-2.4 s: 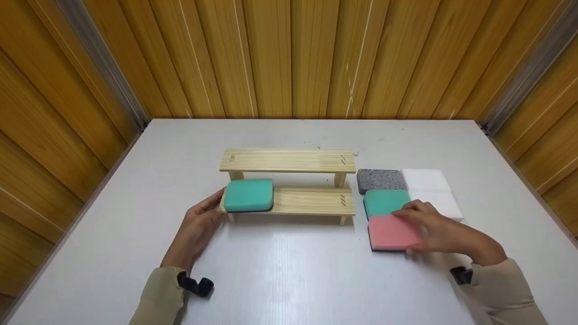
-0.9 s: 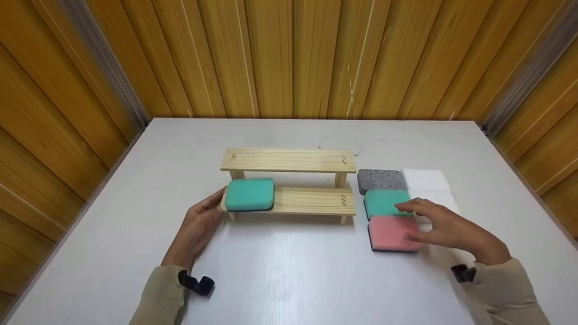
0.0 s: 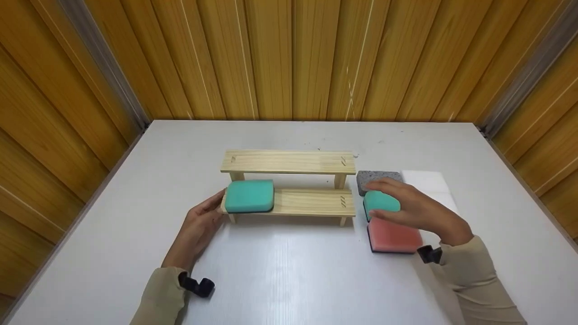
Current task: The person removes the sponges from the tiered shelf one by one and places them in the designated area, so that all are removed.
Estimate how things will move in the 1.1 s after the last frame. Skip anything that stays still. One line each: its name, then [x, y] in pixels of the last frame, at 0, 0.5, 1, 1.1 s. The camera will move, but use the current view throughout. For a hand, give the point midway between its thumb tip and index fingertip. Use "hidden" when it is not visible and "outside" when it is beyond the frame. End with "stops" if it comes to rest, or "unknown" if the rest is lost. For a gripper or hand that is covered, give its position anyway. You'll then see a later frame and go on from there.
right hand: [372, 205] [344, 199] [319, 198] [315, 198]

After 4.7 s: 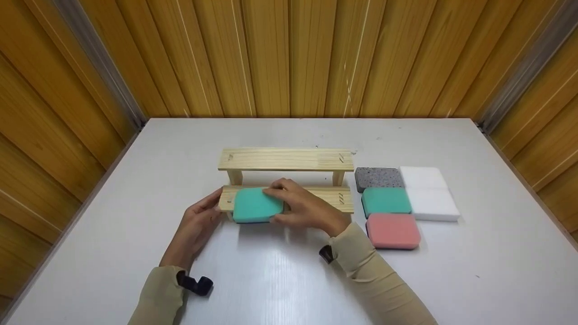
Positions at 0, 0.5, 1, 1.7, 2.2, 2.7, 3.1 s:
green sponge: [258, 205] [264, 207] [271, 207] [289, 203] [302, 201] [317, 199] [329, 197]
right hand: [272, 207] [277, 210] [285, 210] [303, 206] [318, 202] [332, 202] [344, 201]

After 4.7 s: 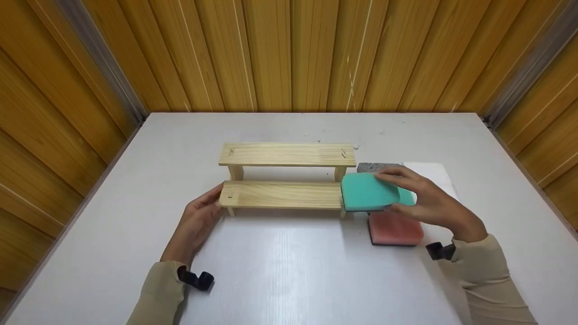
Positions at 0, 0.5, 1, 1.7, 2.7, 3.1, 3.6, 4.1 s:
green sponge: [370, 191] [383, 192] [395, 192] [415, 195] [437, 202] [446, 207] [451, 214] [455, 220]
right hand: [387, 195] [400, 195] [413, 197] [433, 201] [455, 207] [464, 211] [469, 217] [471, 222]

